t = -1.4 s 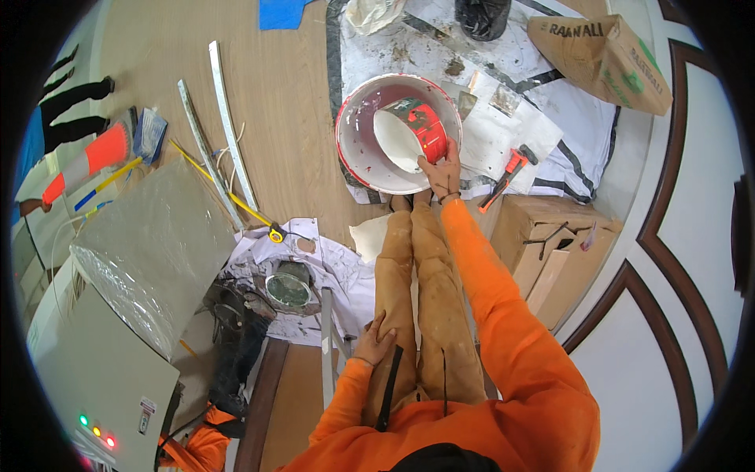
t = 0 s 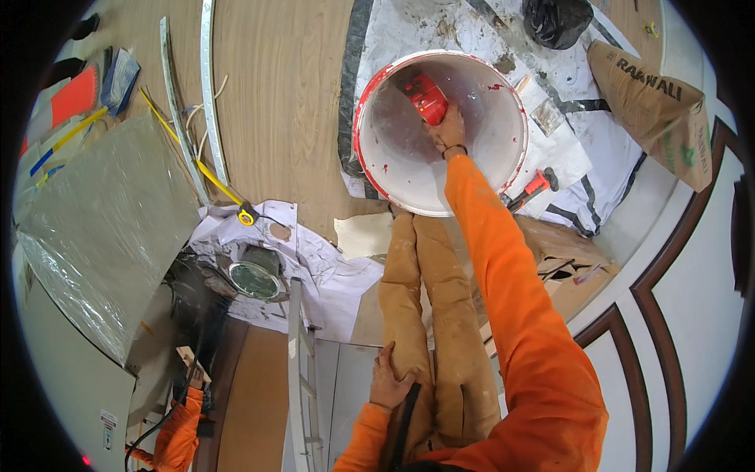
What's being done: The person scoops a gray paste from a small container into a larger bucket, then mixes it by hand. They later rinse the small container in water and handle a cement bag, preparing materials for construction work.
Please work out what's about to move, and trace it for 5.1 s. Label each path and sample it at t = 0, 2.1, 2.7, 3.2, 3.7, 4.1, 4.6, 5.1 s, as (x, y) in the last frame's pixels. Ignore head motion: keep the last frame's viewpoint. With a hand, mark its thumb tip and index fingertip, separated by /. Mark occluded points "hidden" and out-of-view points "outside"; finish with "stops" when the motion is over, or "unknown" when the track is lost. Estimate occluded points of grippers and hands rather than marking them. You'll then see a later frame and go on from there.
small red and green tub with white interior: (426, 99) (415, 126) (435, 133) (455, 137) (469, 137) (473, 141) (465, 151) (486, 151)
left hand: (416, 370)/(391, 344) (424, 366)/(394, 340) (419, 361)/(386, 327) (409, 358)/(379, 325) stops
right hand: (423, 123)/(443, 100) (429, 140)/(450, 122) (463, 166)/(476, 140) (471, 175)/(501, 149) (476, 179)/(513, 153) (487, 179)/(518, 155) (495, 187)/(515, 159) (496, 193)/(536, 169)

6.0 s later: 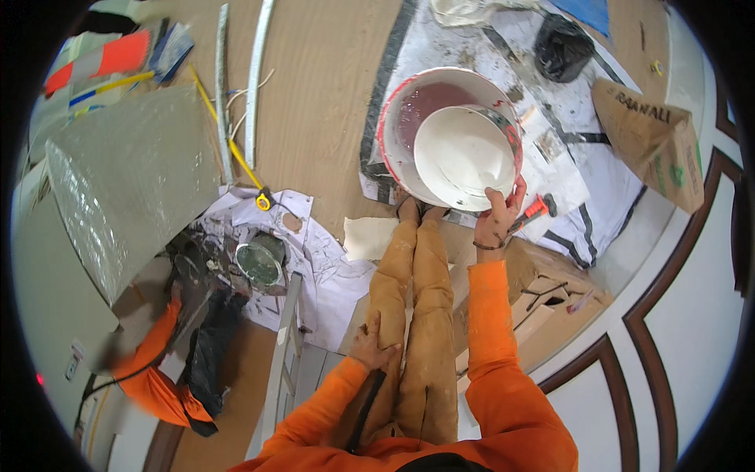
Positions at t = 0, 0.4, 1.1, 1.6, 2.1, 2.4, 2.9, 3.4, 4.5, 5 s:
small red and green tub with white interior: (467, 157) (425, 163) (399, 140) (474, 138) (611, 121) (667, 127) (675, 146) (677, 161) (665, 128) (638, 126)
left hand: (399, 348)/(373, 311) (408, 339)/(395, 301) (415, 313)/(406, 284) (426, 294)/(418, 271) (442, 297)/(429, 275) (462, 286)/(451, 264) (550, 222)/(542, 207) (552, 300)/(539, 275) (569, 292)/(558, 268) (573, 285)/(552, 265)
right hand: (489, 188)/(511, 170) (466, 194)/(487, 168) (468, 167)/(491, 133) (516, 167)/(535, 146) (582, 163)/(599, 137) (622, 163)/(632, 141) (638, 175)/(639, 163) (641, 190)/(638, 180) (637, 160)/(645, 153) (616, 157)/(622, 143)

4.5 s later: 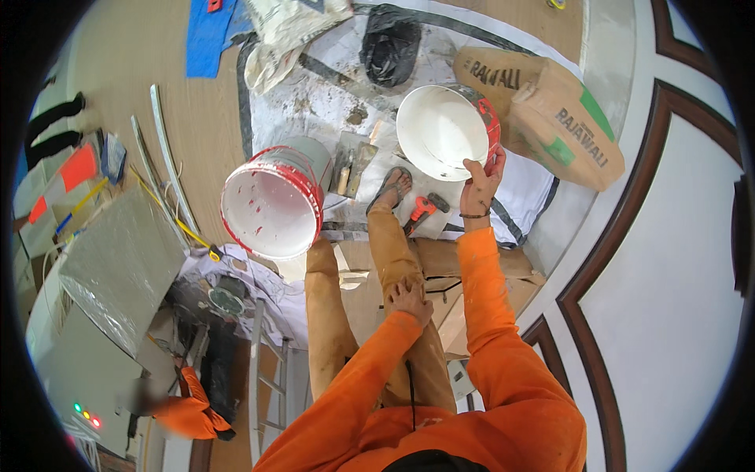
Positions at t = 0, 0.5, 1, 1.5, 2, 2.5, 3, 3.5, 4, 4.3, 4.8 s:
small red and green tub with white interior: (446, 132) (366, 169) (399, 244) (504, 282) (558, 243) (564, 191) (563, 183) stops
left hand: (428, 305)/(418, 282) (433, 298)/(414, 279) (360, 296)/(356, 283) (300, 272)/(295, 264) (301, 244)/(297, 243) (428, 207)/(422, 185) (445, 209)/(436, 188) (449, 214)/(441, 193) (499, 137)/(476, 115) (493, 106)/(468, 89) (514, 95)/(477, 77)
right hand: (467, 162)/(490, 143) (420, 176)/(441, 149) (428, 236)/(446, 223) (479, 279)/(481, 274) (517, 248)/(513, 251) (537, 203)/(534, 204) (546, 192)/(542, 194) (542, 193)/(539, 197) (468, 230)/(471, 224) (463, 283)/(459, 266) (590, 174)/(591, 169)

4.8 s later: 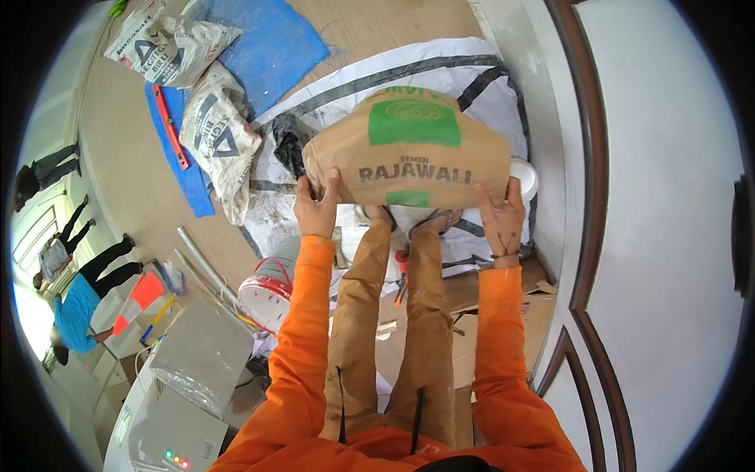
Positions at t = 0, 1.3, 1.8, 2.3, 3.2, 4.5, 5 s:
brown paper Rajawali cement bag: (409, 151) (425, 112) (426, 142) (420, 144) (414, 137) (393, 138) (418, 156)
left hand: (337, 175)/(314, 175) (346, 120)/(353, 127) (358, 163)/(360, 165) (329, 172)/(341, 173) (329, 154)/(339, 154) (354, 181)/(349, 179) (363, 172)/(359, 177)
right hand: (485, 186)/(496, 172) (499, 118)/(500, 126) (503, 154)/(503, 155) (370, 190)/(394, 191) (337, 170)/(363, 170) (343, 173)/(380, 163) (361, 146)/(358, 136)

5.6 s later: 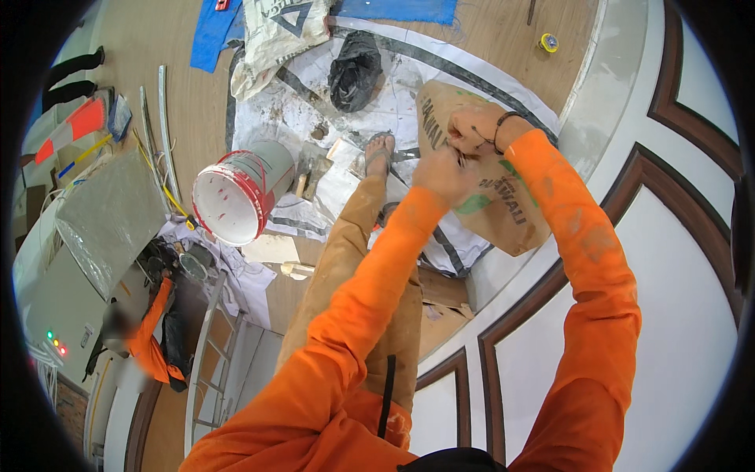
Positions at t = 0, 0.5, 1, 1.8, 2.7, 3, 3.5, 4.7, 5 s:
brown paper Rajawali cement bag: (486, 172) (485, 176) (483, 169) (495, 181) (503, 177) (507, 183) stops
left hand: (470, 162)/(449, 169) (472, 156)/(459, 167) (511, 205)/(514, 195) (479, 216)/(487, 208) (494, 156)/(496, 151) (501, 153)/(500, 146) (506, 172)/(519, 172) (514, 172)/(521, 170) (518, 173)/(521, 170)
right hand: (453, 139)/(463, 135) (455, 140)/(473, 136) (456, 132)/(473, 123) (482, 134)/(486, 123) (497, 186)/(496, 194) (495, 214)/(492, 223) (485, 187)/(488, 191) (509, 182)/(511, 187) (514, 196)/(508, 202)

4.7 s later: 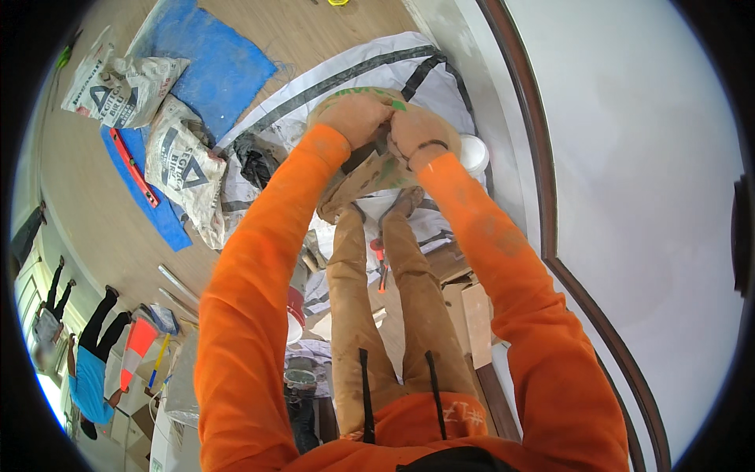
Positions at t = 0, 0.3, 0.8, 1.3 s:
left hand: (380, 124)/(385, 116) (383, 122)/(384, 116) (399, 126)/(404, 120) (409, 115)/(412, 110)
right hand: (391, 133)/(400, 133) (404, 139)/(411, 146) (408, 130)/(417, 128) (445, 159)/(453, 168)

